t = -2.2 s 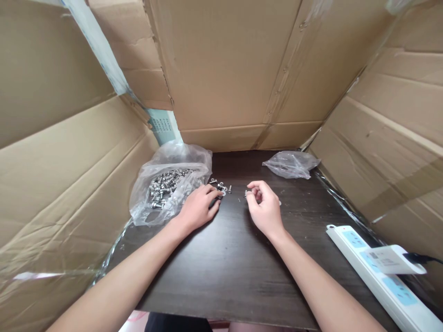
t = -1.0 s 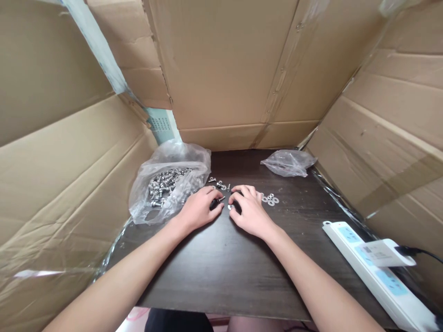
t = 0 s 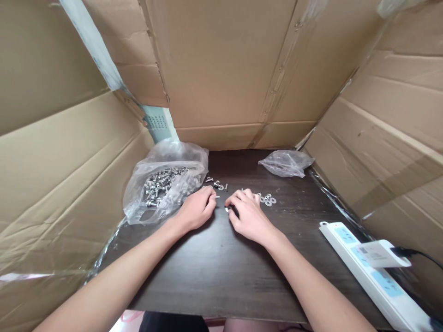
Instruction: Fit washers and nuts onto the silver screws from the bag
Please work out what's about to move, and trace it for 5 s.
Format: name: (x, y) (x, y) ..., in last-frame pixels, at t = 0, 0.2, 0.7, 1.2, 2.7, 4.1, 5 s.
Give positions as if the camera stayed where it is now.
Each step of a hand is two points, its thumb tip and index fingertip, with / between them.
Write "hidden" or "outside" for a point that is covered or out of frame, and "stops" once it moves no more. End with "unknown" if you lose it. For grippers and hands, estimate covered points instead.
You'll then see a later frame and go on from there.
left hand: (214, 196)/(212, 202) (218, 196)/(210, 207) (220, 200)/(217, 201) (222, 207)/(220, 207) (223, 204)/(221, 206) stops
right hand: (231, 210)/(226, 208) (231, 209)/(229, 207) (231, 209)/(229, 207) (231, 204)/(227, 202) (251, 196)/(250, 196) (229, 201)/(224, 201) (229, 202)/(223, 201)

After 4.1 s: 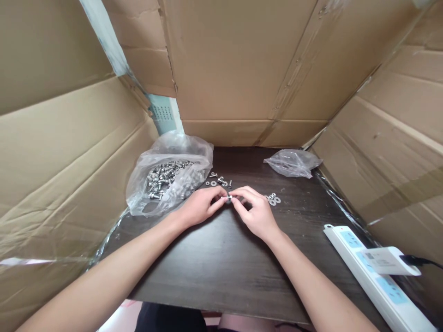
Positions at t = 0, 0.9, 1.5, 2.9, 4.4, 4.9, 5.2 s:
right hand: (234, 198)/(229, 197) (234, 199)/(228, 198) (231, 200)/(229, 197) (234, 196)/(236, 205) (235, 199)/(236, 205) (237, 193)/(238, 207) (233, 201)/(237, 210)

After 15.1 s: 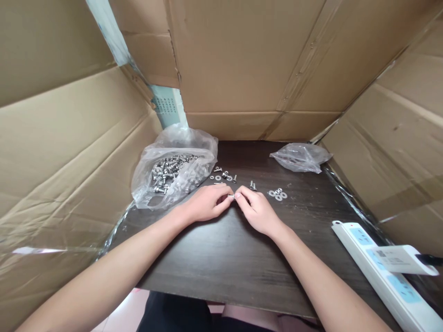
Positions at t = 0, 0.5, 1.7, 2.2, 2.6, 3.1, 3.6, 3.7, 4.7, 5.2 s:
right hand: (236, 193)/(239, 203) (234, 196)/(238, 205) (239, 191)/(241, 201) (239, 191)/(239, 199) (240, 191)/(239, 198) (242, 191)/(237, 196) (240, 189)/(240, 197) (241, 189)/(239, 194) (246, 185)/(251, 195) (243, 188)/(261, 203)

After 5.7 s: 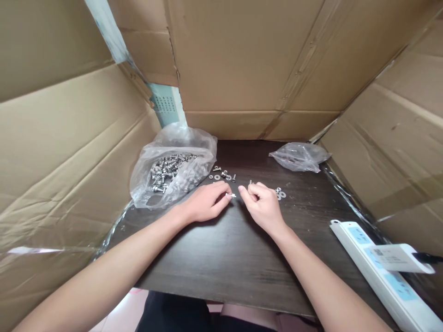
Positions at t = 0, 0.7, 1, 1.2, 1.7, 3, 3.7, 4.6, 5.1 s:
right hand: (242, 188)/(260, 203) (245, 185)/(241, 195) (236, 196)/(235, 197) (235, 197)/(236, 199) (234, 195)/(239, 205) (238, 195)/(241, 204) (236, 200)/(237, 201) (236, 194)/(237, 204) (237, 191)/(240, 204)

